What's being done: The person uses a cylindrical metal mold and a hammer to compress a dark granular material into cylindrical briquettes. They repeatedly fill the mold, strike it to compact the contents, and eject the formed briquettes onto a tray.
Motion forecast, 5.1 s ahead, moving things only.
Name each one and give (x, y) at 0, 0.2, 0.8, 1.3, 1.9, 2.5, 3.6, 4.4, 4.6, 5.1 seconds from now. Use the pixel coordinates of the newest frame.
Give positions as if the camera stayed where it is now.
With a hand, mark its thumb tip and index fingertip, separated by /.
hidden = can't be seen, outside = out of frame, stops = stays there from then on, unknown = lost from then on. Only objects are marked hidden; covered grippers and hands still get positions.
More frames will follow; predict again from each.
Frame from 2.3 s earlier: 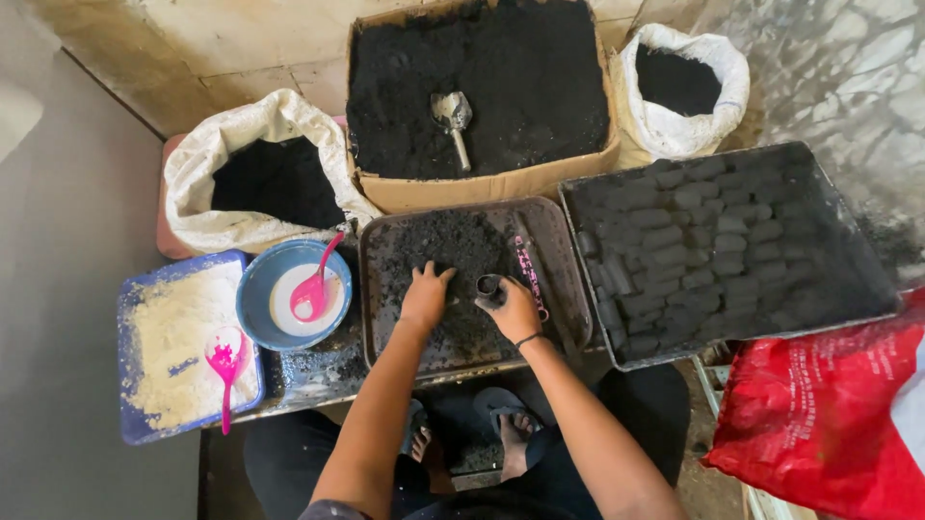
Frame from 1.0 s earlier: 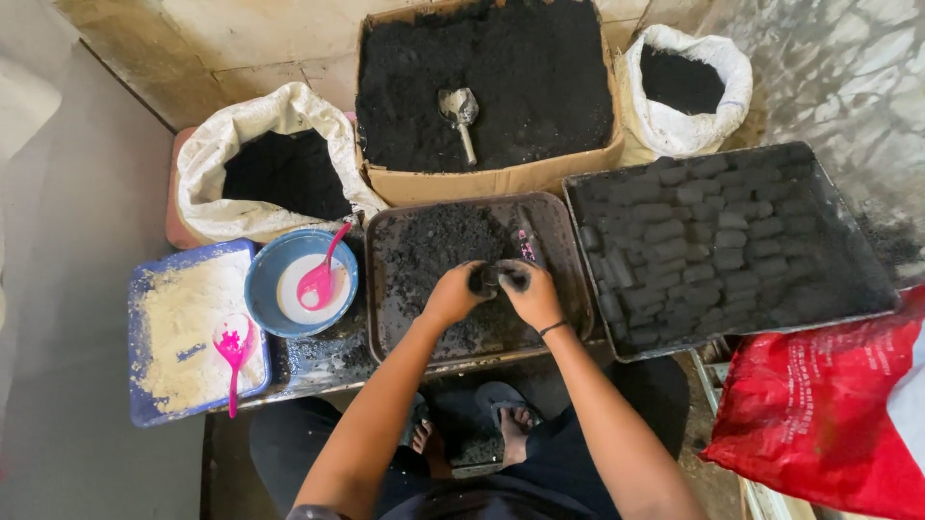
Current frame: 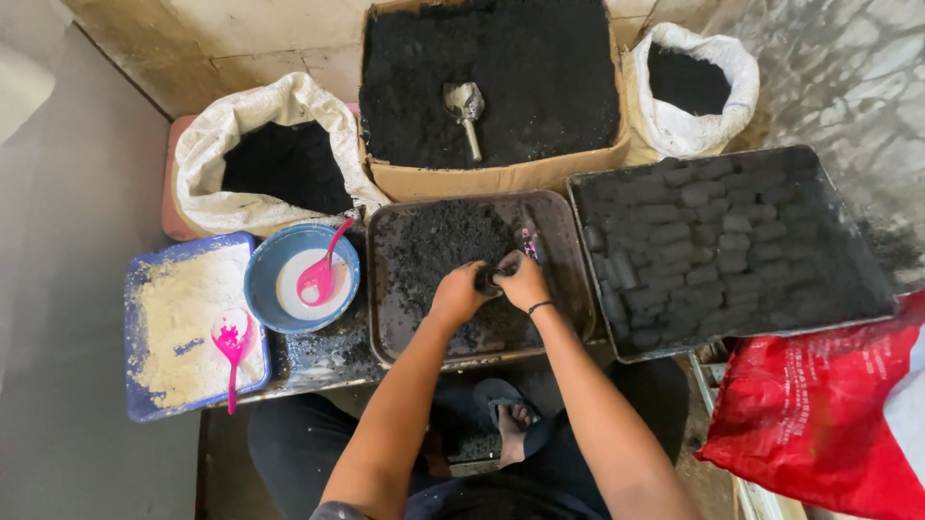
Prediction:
short cylindrical metal mold: (488, 282) (493, 283) (506, 268) (495, 284) stops
long gray tamping rod: (543, 260) (543, 260) (543, 260) (543, 260) (543, 260) (549, 269) (555, 203) (489, 238) (507, 236) (508, 229)
right hand: (496, 279)/(501, 270) (494, 279)/(500, 273) (495, 273)/(500, 269) (499, 276)/(504, 267) (492, 277)/(497, 269) (546, 303)/(561, 283) (562, 197)/(564, 219) (498, 218)/(503, 225) (508, 225)/(512, 224) (516, 222)/(517, 230)

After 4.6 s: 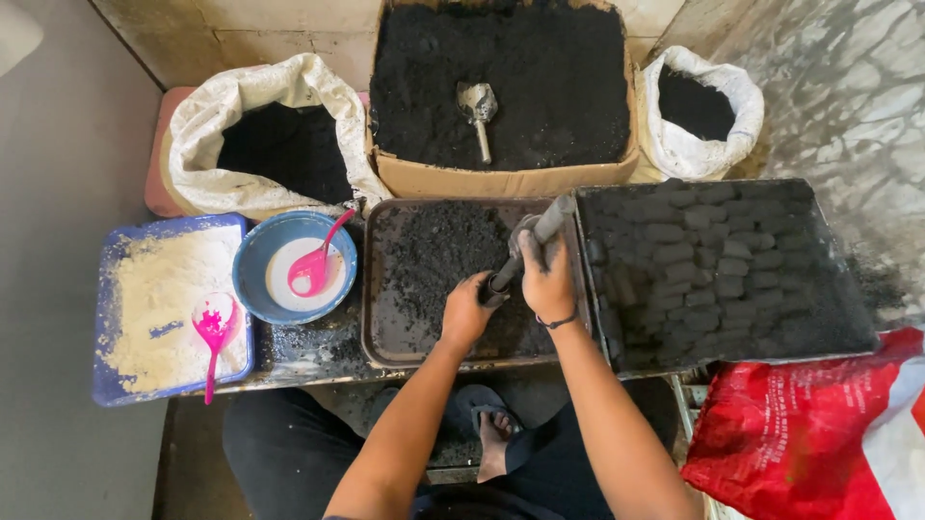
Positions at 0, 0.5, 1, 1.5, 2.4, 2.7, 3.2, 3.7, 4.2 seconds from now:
long gray tamping rod: (532, 243) (534, 246) (525, 243) (538, 231) (521, 255) (513, 252) (512, 257) (517, 253) (527, 248)
right hand: (522, 231)/(525, 229) (529, 228)/(530, 236) (517, 231)/(517, 240) (527, 211)/(526, 225) (510, 236)/(513, 256) (503, 241)/(507, 259) (503, 243)/(503, 248) (501, 225)/(504, 235) (515, 227)/(515, 242)

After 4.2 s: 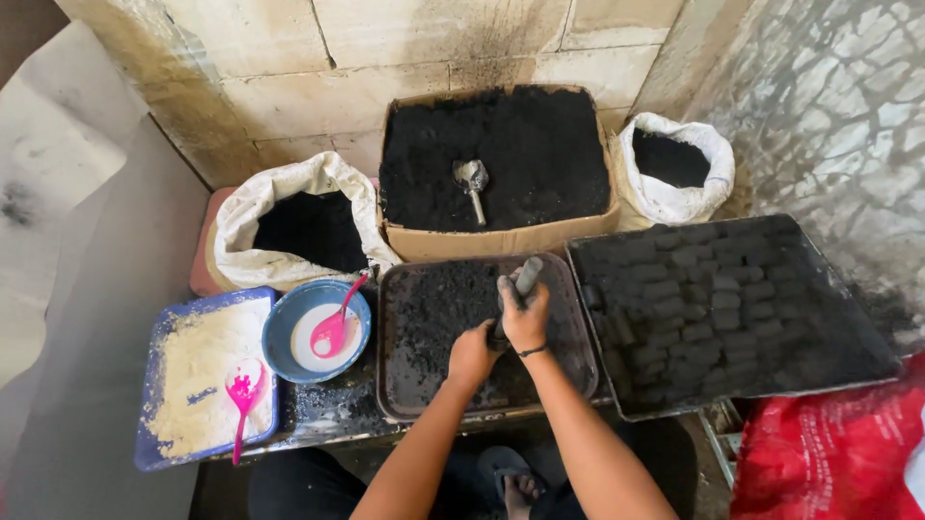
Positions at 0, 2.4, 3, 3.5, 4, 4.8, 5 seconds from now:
right hand: (504, 277)/(506, 291) (520, 269)/(522, 279) (514, 277)/(517, 287) (497, 285)/(501, 297) (497, 282)/(500, 289) (503, 287)/(516, 305) (502, 291)/(515, 307)

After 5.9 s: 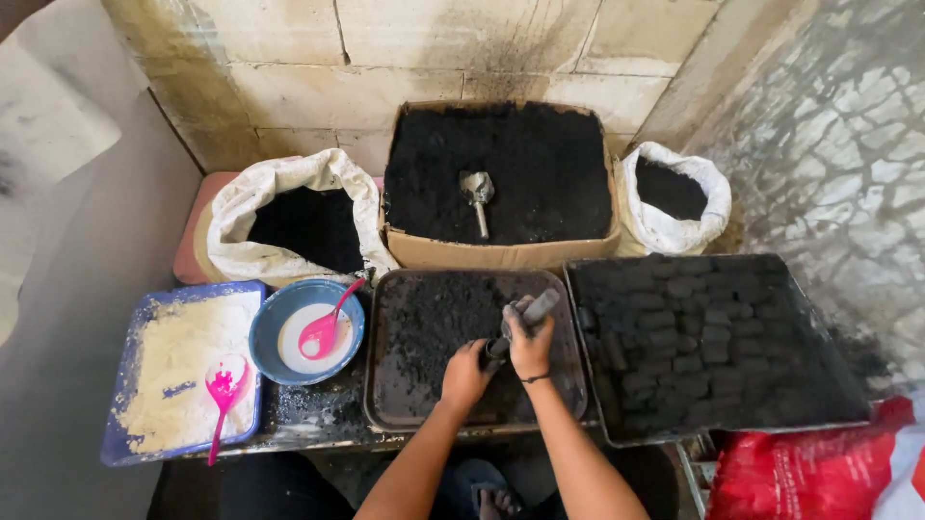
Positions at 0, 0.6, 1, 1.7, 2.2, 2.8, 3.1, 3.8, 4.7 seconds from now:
long gray tamping rod: (525, 321) (528, 339) (524, 333) (516, 319) (525, 332) (504, 324) (513, 320) (521, 296) (500, 306)
right hand: (511, 304)/(516, 318) (511, 318)/(525, 343) (508, 317)/(518, 337) (497, 306)/(512, 326) (508, 314)/(514, 335) (487, 309)/(496, 329) (492, 307)/(503, 324) (495, 290)/(501, 306) (482, 303)/(491, 323)

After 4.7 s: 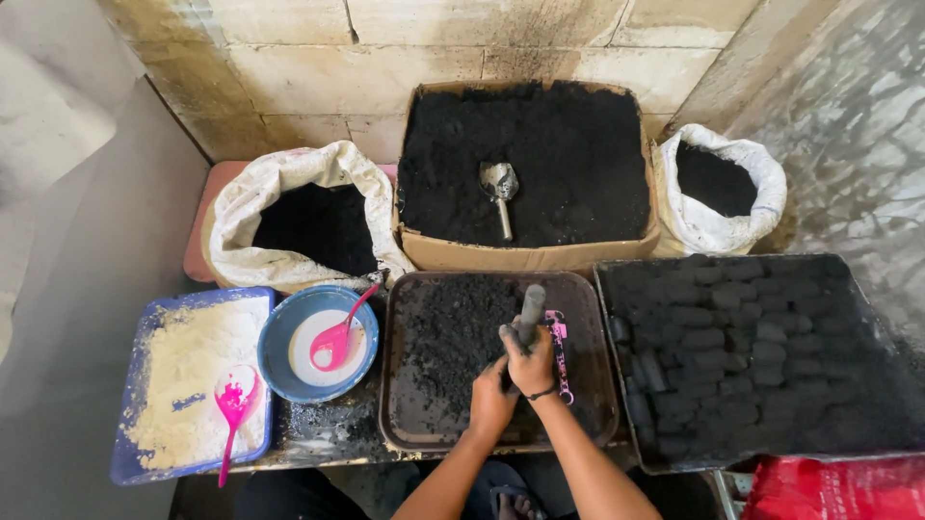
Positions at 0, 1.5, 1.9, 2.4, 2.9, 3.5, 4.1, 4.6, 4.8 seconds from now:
long gray tamping rod: (525, 329) (570, 335) (567, 335) (582, 322) (564, 353) (555, 348) (556, 341) (541, 374) (544, 363)
right hand: (504, 327)/(515, 348) (543, 327)/(546, 347) (536, 325)/(538, 345) (556, 309)/(559, 323) (537, 336)/(541, 361) (520, 338)/(530, 354) (523, 331)/(532, 342) (515, 356)/(526, 378) (518, 347)/(527, 371)

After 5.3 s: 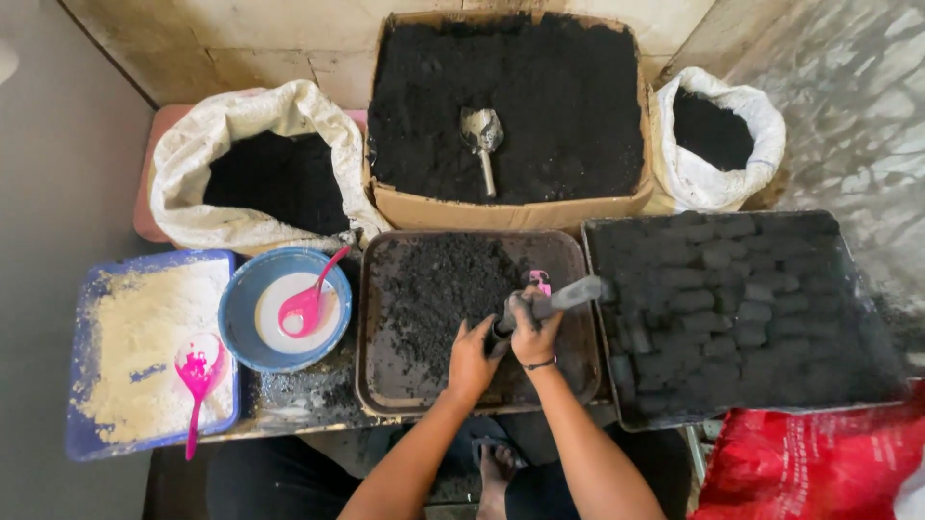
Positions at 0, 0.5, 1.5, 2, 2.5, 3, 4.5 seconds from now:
long gray tamping rod: (546, 306) (567, 312) (529, 303) (541, 286) (524, 296) (533, 298) (552, 303)
right hand: (515, 296)/(523, 314) (531, 297)/(542, 324) (499, 295)/(512, 314) (507, 285)/(519, 305) (493, 298)/(507, 321) (504, 293)/(516, 314) (518, 298)/(526, 317)

